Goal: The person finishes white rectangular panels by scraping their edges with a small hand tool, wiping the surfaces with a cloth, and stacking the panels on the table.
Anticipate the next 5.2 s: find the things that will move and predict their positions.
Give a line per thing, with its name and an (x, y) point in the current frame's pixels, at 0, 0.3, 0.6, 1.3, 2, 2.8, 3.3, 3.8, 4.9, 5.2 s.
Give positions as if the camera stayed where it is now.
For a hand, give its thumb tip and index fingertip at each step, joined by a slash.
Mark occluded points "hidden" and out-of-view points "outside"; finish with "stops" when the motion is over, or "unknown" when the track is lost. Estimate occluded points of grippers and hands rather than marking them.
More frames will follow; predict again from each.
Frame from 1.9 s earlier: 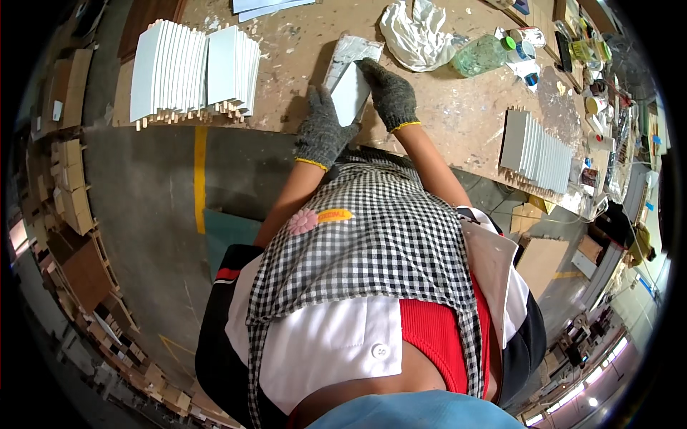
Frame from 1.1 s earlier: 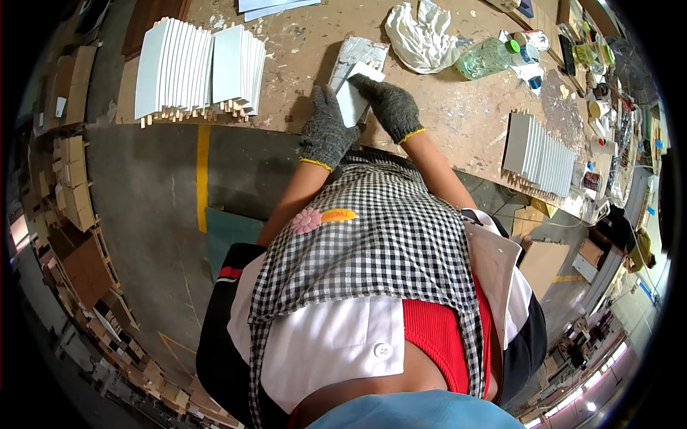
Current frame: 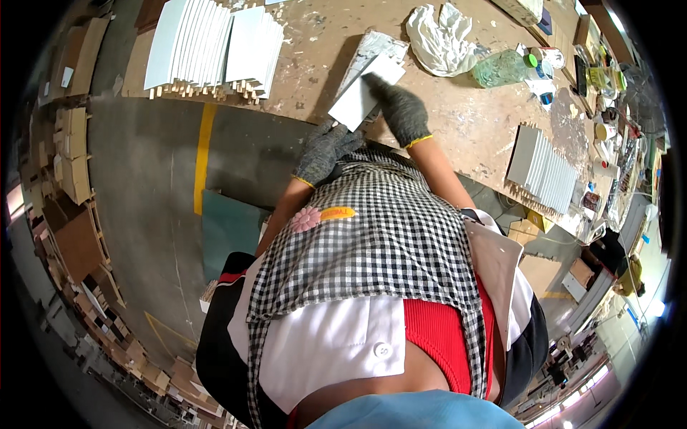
white panel with dowels: (363, 94) (364, 93) (364, 93) (367, 92) (367, 77) (366, 87) (366, 85) (364, 87) (371, 92) (374, 94)
white cloth: (441, 41) (441, 41) (441, 41) (441, 41) (441, 41) (441, 41) (441, 41) (441, 41) (430, 92) (396, 105)
small metal scraper: hidden hidden hidden hidden (431, 72) (400, 76) (347, 121) (375, 39) hidden hidden
left hand: (341, 136)/(349, 130) (346, 134)/(353, 129) (351, 133)/(351, 123) (337, 120)/(346, 123) (335, 110)/(336, 89) (353, 129)/(328, 86) (326, 121)/(323, 88) (320, 122)/(318, 94) (359, 127)/(345, 90) (375, 119)/(374, 91)
right hand: (375, 104)/(365, 81) (379, 93)/(369, 76) (390, 77)/(381, 61) (385, 95)/(375, 73) (429, 82)/(434, 67) (409, 98)/(407, 77) (373, 133)/(357, 114) (393, 38)/(391, 33) (443, 94)/(447, 85) (380, 116)/(382, 102)

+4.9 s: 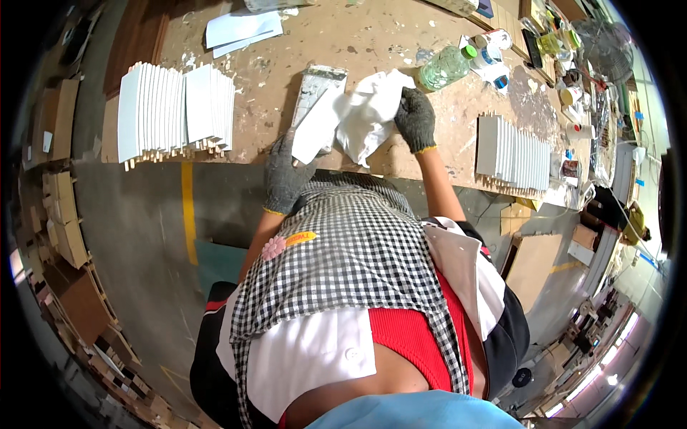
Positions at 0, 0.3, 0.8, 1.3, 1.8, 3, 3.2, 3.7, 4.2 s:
white panel with dowels: (319, 125) (321, 127) (324, 130) (319, 127) (324, 126) (318, 128) (329, 120) (329, 144) hidden
white cloth: (370, 113) (332, 140) (454, 120) (454, 120) (454, 120) (454, 120) (430, 116) (348, 113) (313, 147)
small blue container: (501, 82) (501, 82) (501, 82) (505, 89) (378, 119) (510, 83) stops
left hand: (315, 162)/(294, 130) (327, 151)/(322, 124) (303, 165)/(293, 127) (300, 157)/(284, 125) (304, 152)/(289, 121) (291, 163)/(266, 154) (330, 164)/(295, 130) (338, 175)/(299, 135) (316, 137)/(315, 132)
right hand: (389, 109)/(391, 99) (327, 150)/(327, 135) (485, 103)/(481, 98) (501, 92)/(502, 93) (387, 127)/(386, 108) (499, 90)/(497, 95) (419, 125)/(421, 104) (354, 112)/(349, 95) (320, 127)/(316, 115)

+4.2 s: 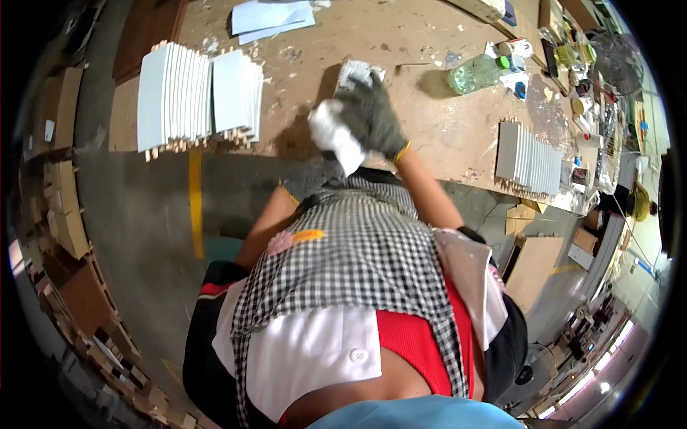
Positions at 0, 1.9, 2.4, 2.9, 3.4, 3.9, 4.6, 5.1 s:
white panel with dowels: (507, 150) (502, 141) (447, 120) (362, 118) (361, 111) (365, 91) (365, 103) (357, 102)
white cloth: (335, 134) (495, 189) (510, 179) (360, 79) (371, 70) (353, 122) (496, 52) (499, 104)
clear bottle with green cap: (477, 74) (477, 74) (477, 74) (477, 74) (477, 74) (477, 74) (469, 71) (515, 69)
left hand: (335, 125)/(333, 121) (496, 150)/(483, 150) (412, 129)/(411, 113) (355, 130)/(353, 106) (353, 127)/(349, 109) (299, 110)/(337, 101) (313, 115)/(340, 108) (309, 115)/(334, 109)
right hand: (340, 116)/(337, 105) (483, 176)/(494, 163) (488, 174)/(485, 149) (361, 84)/(358, 72) (370, 88)/(370, 66) (358, 153)/(346, 120) (481, 54)/(490, 40) (493, 83)/(496, 75)

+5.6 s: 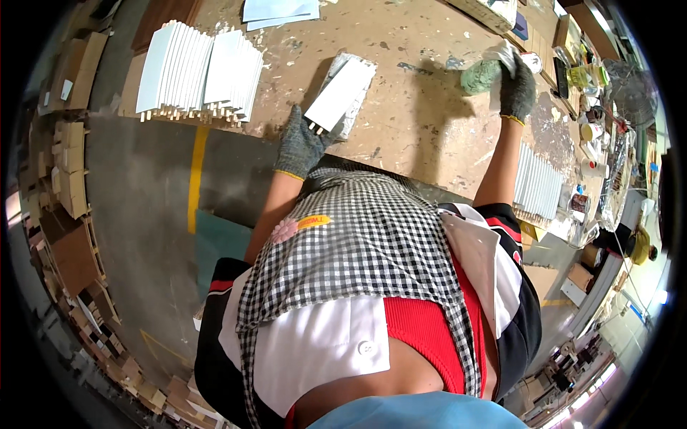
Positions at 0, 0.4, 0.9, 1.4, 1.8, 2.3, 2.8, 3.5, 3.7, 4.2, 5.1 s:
white panel with dowels: (338, 95) (354, 77) (338, 99) (341, 87) (337, 95) (332, 105) (337, 95) (329, 108) (327, 112) (335, 97) (346, 111)
white cloth: (505, 57) (321, 104) (360, 59) (388, 67) (338, 93) (356, 71) (380, 71) (357, 112) (377, 87) (412, 73) (394, 72)
left hand: (296, 106)/(320, 105) (313, 106)/(322, 105) (313, 106)/(325, 106) (326, 109)/(324, 99) (327, 121)/(326, 106) (329, 122)/(325, 108) (326, 116)/(322, 102) (331, 128)/(313, 104) (340, 133)/(310, 102) (333, 131)/(305, 99) (327, 126)/(330, 116)
right hand: (507, 64)/(517, 53) (326, 133)/(317, 104) (356, 78)/(361, 60) (397, 50)/(403, 39) (343, 82)/(339, 76) (350, 97)/(337, 82) (357, 65)/(354, 63) (332, 131)/(327, 112) (343, 94)/(343, 75) (427, 43)/(424, 42) (393, 33)/(396, 34)

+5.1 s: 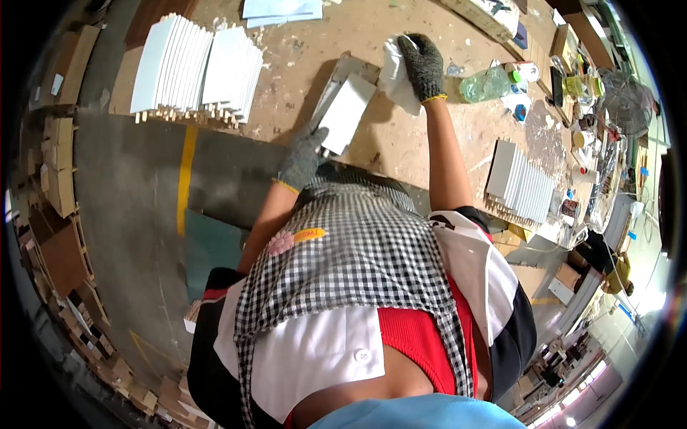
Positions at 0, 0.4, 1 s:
white cloth: (397, 77) (371, 137) (362, 102)
left hand: (326, 129)/(329, 118) (318, 118)/(327, 120) (335, 154)/(336, 133)
right hand: (399, 38)/(401, 39) (345, 185)/(331, 164) (354, 58)/(351, 55)

